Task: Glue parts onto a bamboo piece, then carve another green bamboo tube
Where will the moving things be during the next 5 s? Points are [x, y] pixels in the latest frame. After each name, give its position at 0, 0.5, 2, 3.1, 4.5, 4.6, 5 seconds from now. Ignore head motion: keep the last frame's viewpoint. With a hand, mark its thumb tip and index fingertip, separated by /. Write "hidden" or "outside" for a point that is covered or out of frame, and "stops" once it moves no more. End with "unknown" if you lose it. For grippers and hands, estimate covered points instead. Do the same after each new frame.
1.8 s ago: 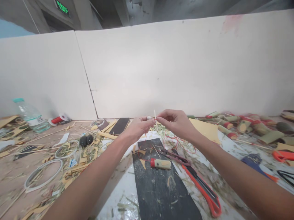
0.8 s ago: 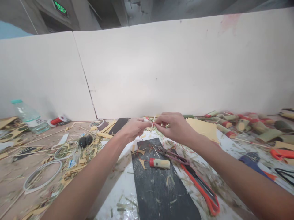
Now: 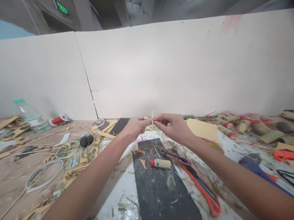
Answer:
thin bamboo stick with red string: [153, 120] [153, 118] [155, 122] [154, 118] [153, 114] [153, 113] [158, 110]
left hand: [155, 122]/[150, 125] [159, 122]/[154, 126] [156, 123]/[157, 126] [154, 120]/[151, 125] [157, 118]/[154, 116] [157, 117]/[154, 114] [157, 112]/[158, 114]
right hand: [155, 122]/[152, 124] [157, 121]/[155, 122] [157, 124]/[154, 125] [164, 115]/[165, 117] [155, 115]/[156, 120] [156, 114]/[156, 119] [158, 116]/[157, 116]

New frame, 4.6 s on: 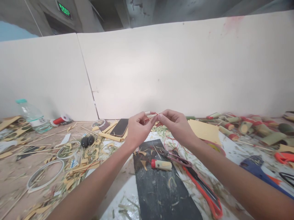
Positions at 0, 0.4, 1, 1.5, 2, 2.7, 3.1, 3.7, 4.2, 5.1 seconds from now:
thin bamboo stick with red string: [154, 114] [159, 112] [161, 113] [161, 113] [156, 115] [154, 117] [151, 115] [153, 120] [155, 119] [155, 118]
left hand: [158, 119]/[155, 115] [158, 114]/[159, 116] [160, 117]/[161, 120] [158, 117]/[161, 118] [161, 117]/[158, 121] [161, 119]/[157, 123] [158, 114]/[155, 121] [160, 117]/[160, 118] [159, 117]/[157, 122] [160, 118]/[157, 119]
right hand: [157, 115]/[157, 120] [159, 117]/[158, 118] [162, 120]/[157, 120] [163, 119]/[154, 119] [162, 118]/[157, 117] [161, 119]/[159, 118] [162, 117]/[160, 118] [158, 117]/[156, 117] stops

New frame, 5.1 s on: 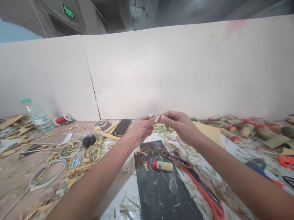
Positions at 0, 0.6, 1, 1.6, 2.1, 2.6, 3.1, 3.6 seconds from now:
thin bamboo stick with red string: [158, 119] [157, 120] [158, 122] [159, 122] [158, 121] [159, 123] [137, 86] [157, 102]
pale bamboo tube with red cap: [163, 166] [163, 166] [163, 166] [163, 166] [163, 166] [163, 166] [159, 160] [168, 131]
left hand: [163, 118]/[160, 119] [162, 120]/[159, 121] [165, 122]/[159, 123] [163, 121]/[159, 121] [158, 120]/[160, 118] [161, 123]/[163, 121] [143, 86]/[141, 84] [162, 101]/[160, 101]
right hand: [160, 117]/[159, 122] [160, 119]/[161, 124] [161, 121]/[165, 125] [160, 120]/[160, 124] [162, 117]/[164, 123] [161, 115]/[164, 121] [155, 163]/[157, 163] [168, 123]/[166, 124]

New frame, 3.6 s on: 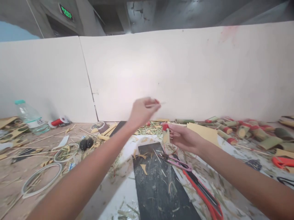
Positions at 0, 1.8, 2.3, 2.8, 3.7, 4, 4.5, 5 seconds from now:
black smartphone: [119, 128] [124, 127] [140, 110] [158, 122] [159, 128] stops
left hand: [160, 104]/[158, 104] [130, 129]/[122, 123] [144, 110]/[130, 100] [151, 116]/[154, 110] [156, 135]/[151, 113] [155, 133]/[150, 114] [157, 135]/[150, 113] [156, 137]/[150, 112]

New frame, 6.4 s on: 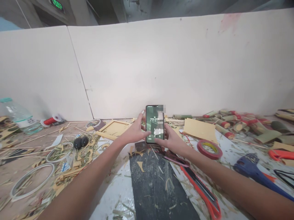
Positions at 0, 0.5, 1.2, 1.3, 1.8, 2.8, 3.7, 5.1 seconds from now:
black smartphone: [155, 124] [155, 125] [154, 125] [154, 125] [152, 127] [151, 127] [154, 126] [114, 133]
left hand: [153, 133]/[146, 108] [147, 131]/[146, 110] [149, 130]/[145, 109] [149, 130]/[146, 110] [148, 121]/[145, 113] [147, 119]/[144, 114] [146, 123]/[147, 111] [117, 122]/[114, 119]
right hand: [153, 139]/[155, 127] [155, 139]/[155, 128] [156, 137]/[155, 127] [157, 137]/[155, 127] [155, 139]/[153, 129] [154, 139]/[152, 127] [159, 128]/[153, 125] unknown

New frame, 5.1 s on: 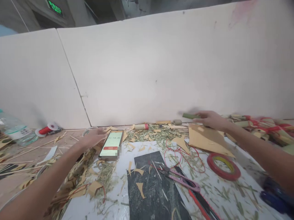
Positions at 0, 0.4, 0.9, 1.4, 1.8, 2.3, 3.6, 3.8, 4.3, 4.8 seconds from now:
green bamboo tube: hidden [155, 144] [137, 184] [136, 173] [138, 174] [142, 170] [135, 174] [137, 176] [139, 172] [137, 174]
pink-handled snips: [180, 178] [180, 178] [182, 170] [193, 153] stops
orange utility knife: [201, 205] [201, 205] [201, 205] [213, 214] [185, 157] [176, 186] [177, 175] [175, 181] [176, 184] [174, 181]
left hand: [113, 135]/[111, 129] [157, 132]/[160, 134] [144, 157]/[143, 166] [146, 161]/[146, 157] [152, 166]/[148, 155] [156, 177]/[154, 156] [149, 159]/[144, 161] [149, 165]/[149, 161] [157, 174]/[151, 168] [150, 164]/[147, 169]

